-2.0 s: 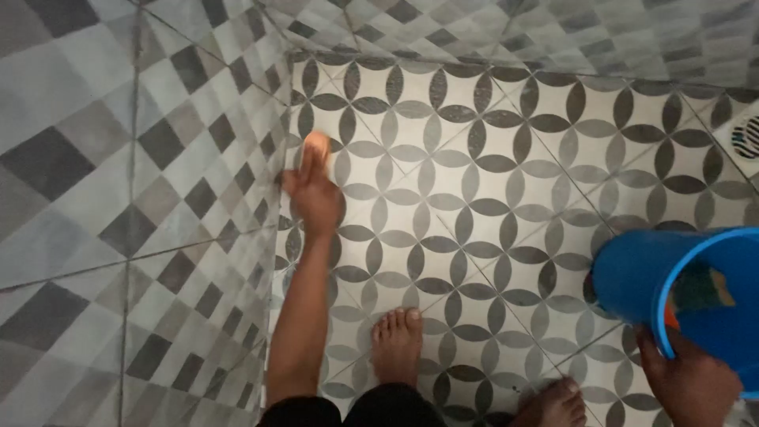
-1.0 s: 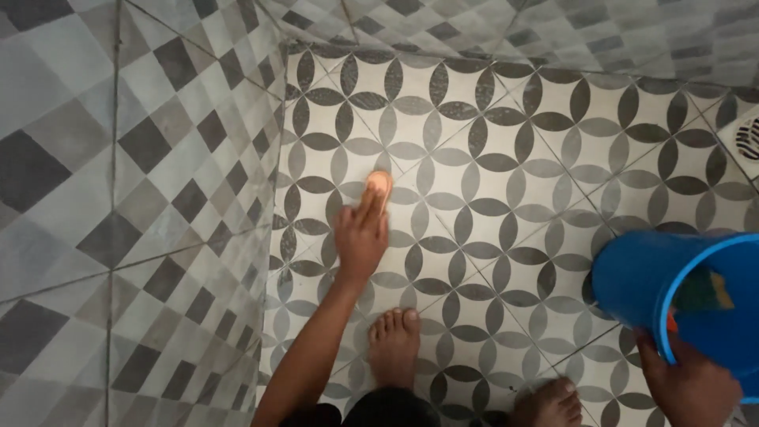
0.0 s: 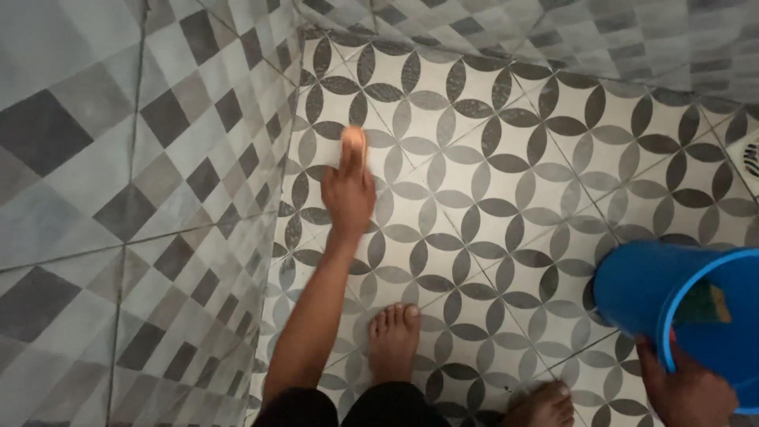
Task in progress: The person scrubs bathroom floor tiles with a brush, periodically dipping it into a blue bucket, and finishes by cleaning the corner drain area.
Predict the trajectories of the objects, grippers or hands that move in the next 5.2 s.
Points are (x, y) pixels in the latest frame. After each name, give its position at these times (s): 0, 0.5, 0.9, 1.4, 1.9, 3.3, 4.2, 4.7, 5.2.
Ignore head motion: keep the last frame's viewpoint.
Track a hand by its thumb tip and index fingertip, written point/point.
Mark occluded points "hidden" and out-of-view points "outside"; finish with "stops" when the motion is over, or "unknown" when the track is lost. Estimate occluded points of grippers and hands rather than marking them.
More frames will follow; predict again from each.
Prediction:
light orange oval scrub brush: (353, 154) (384, 166) (355, 158) (363, 145) (295, 224) (324, 166) (325, 78) (390, 147) (384, 77)
left hand: (365, 171)/(354, 140) (397, 191)/(383, 157) (371, 183)/(351, 151) (382, 170)/(362, 137) (317, 237)/(292, 216) (347, 193)/(323, 164) (334, 111)/(322, 73) (383, 174)/(387, 139) (380, 109)/(382, 69)
right hand: (643, 350)/(663, 359) (650, 359)/(668, 352) (653, 357)/(678, 350) (649, 350)/(669, 345) (652, 355)/(670, 343) (647, 358)/(663, 343) (645, 350)/(664, 346) (643, 353)/(666, 335) (637, 352)/(656, 359)

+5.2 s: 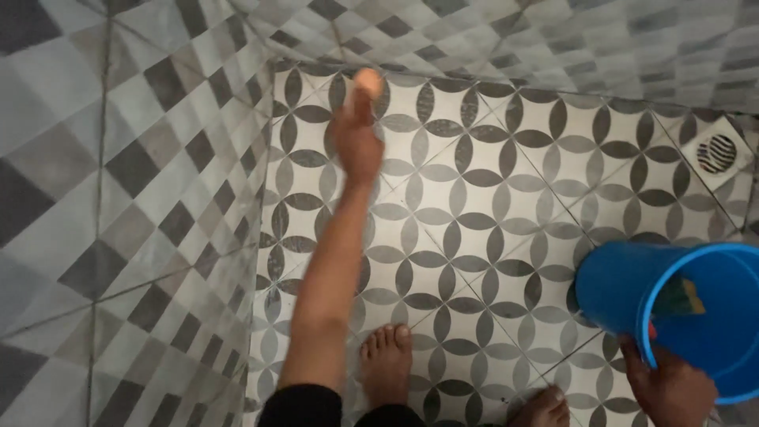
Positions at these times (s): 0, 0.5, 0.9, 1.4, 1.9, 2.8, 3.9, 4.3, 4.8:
light orange oval scrub brush: (364, 93) (392, 94) (357, 96) (467, 122) (353, 105) (490, 176) (693, 307) (648, 283) (694, 295)
blue plastic bucket: (681, 311) (690, 314) (695, 320) (697, 324) (698, 329) (723, 329) (727, 343) (711, 329) (708, 336)
left hand: (362, 123)/(362, 84) (388, 121)/(392, 87) (365, 124)/(358, 90) (464, 132)/(467, 116) (359, 140)/(355, 100) (476, 169)/(489, 146) (708, 328)/(705, 292) (649, 291)/(646, 273) (708, 298)/(693, 287)
right hand: (625, 345)/(644, 350) (633, 354)/(651, 359) (633, 353)/(651, 367) (636, 360)/(653, 362) (635, 362)/(652, 366) (637, 359)/(653, 362) (630, 372)/(650, 382) (622, 367)/(644, 376) (626, 367)/(637, 379)

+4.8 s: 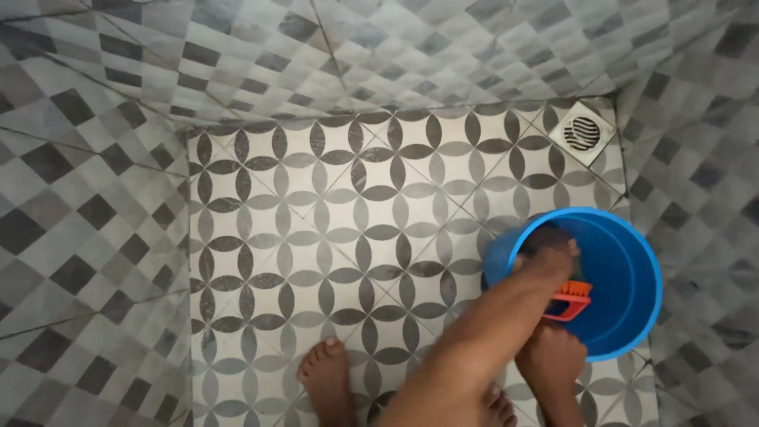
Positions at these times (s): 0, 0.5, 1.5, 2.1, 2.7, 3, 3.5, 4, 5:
light orange oval scrub brush: (567, 249) (557, 216) (329, 139) (406, 120) (336, 126) (347, 128) (418, 122) (288, 140) (248, 158)
left hand: (576, 249)/(566, 243) (588, 237)/(607, 212) (332, 156)/(331, 132) (413, 126)/(417, 113) (331, 145)/(344, 122) (351, 133)/(347, 118) (412, 139)/(421, 115) (281, 162)/(287, 133) (268, 166)/(240, 154)
right hand: (520, 328)/(532, 337) (510, 311)/(526, 314) (515, 321)/(524, 309) (520, 321)/(528, 305) (521, 321)/(532, 304) (519, 320)/(528, 303) (518, 320)/(526, 296) (515, 319)/(526, 304) (519, 319)/(529, 302)

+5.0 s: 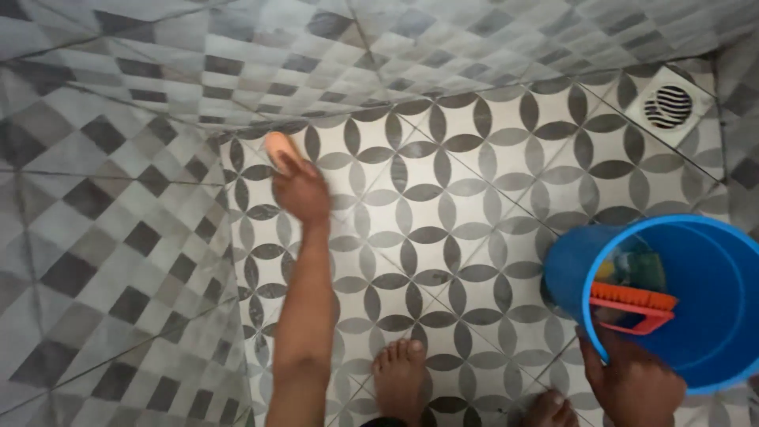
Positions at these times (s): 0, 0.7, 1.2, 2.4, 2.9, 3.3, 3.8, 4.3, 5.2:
light orange oval scrub brush: (287, 159) (394, 228) (414, 141) (491, 236) (452, 195) (450, 272) (479, 228) (432, 203) (366, 177)
left hand: (307, 165)/(279, 155) (403, 247)/(394, 216) (421, 166)/(414, 134) (487, 255)/(499, 229) (453, 217)/(457, 190) (453, 300)/(460, 269) (480, 252)/(492, 222) (434, 226)/(438, 198) (380, 197)/(369, 169)
right hand: (583, 335)/(596, 316) (584, 343)/(598, 332) (582, 333)/(597, 327) stops

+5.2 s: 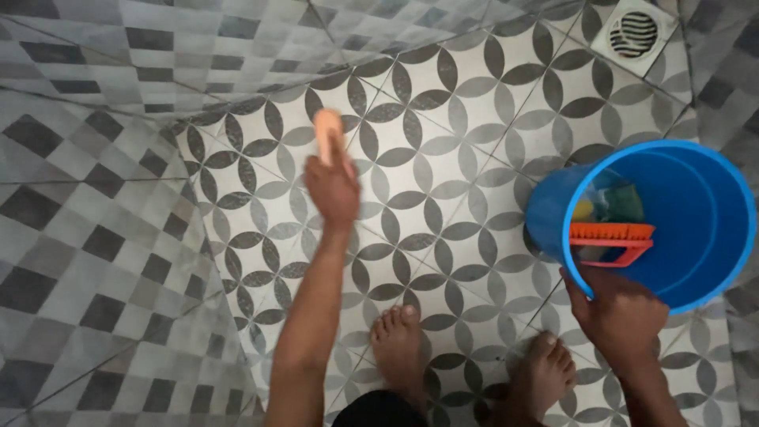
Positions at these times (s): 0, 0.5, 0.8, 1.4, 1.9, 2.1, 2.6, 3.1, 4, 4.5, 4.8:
light orange oval scrub brush: (330, 141) (408, 186) (326, 135) (426, 201) (351, 166) (422, 207) (341, 160) (393, 188) (372, 211) (345, 202) (372, 219)
left hand: (347, 161)/(331, 132) (416, 207)/(416, 180) (346, 153)/(331, 127) (431, 220)/(421, 201) (365, 181)/(347, 157) (422, 226)/(419, 201) (359, 182)/(349, 153) (402, 209)/(393, 180) (344, 212)/(370, 195) (322, 205)/(339, 192) (362, 214)/(372, 206)

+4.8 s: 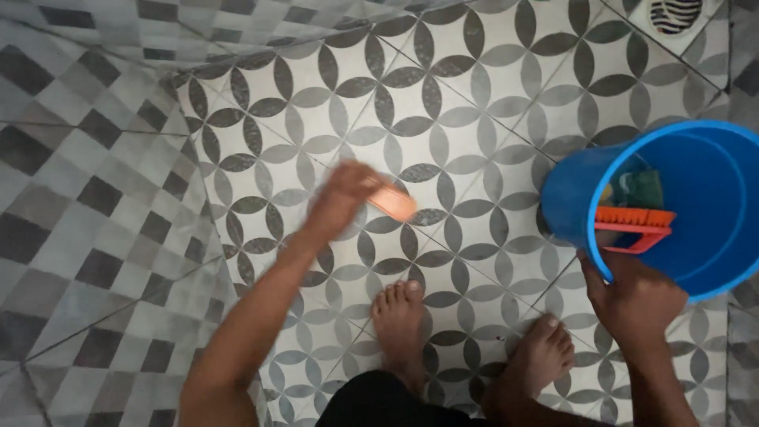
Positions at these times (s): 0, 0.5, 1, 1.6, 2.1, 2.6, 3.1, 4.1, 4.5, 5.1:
light orange oval scrub brush: (383, 197) (320, 123) (468, 125) (385, 55) (396, 45) (386, 35) (522, 63) (536, 85) (538, 92) (485, 60)
blue plastic bucket: (664, 209) (670, 213) (662, 208) (661, 214) (663, 217) (670, 218) (672, 219) (740, 252) (734, 289) (728, 319)
left hand: (373, 192)/(384, 183) (309, 142)/(319, 120) (450, 154)/(467, 121) (377, 95)/(378, 49) (380, 81)/(394, 37) (376, 63)/(384, 29) (504, 73)/(526, 52) (512, 114)/(539, 79) (519, 118)/(545, 88) (477, 90)/(481, 51)
right hand: (581, 256)/(597, 252) (584, 260)/(598, 262) (580, 253)/(599, 257) (575, 257)/(590, 257) (574, 264)/(594, 257) (578, 267)/(595, 267) (582, 271)/(594, 258) (634, 293)/(655, 309) (626, 316)/(644, 330) (633, 344)/(645, 329)

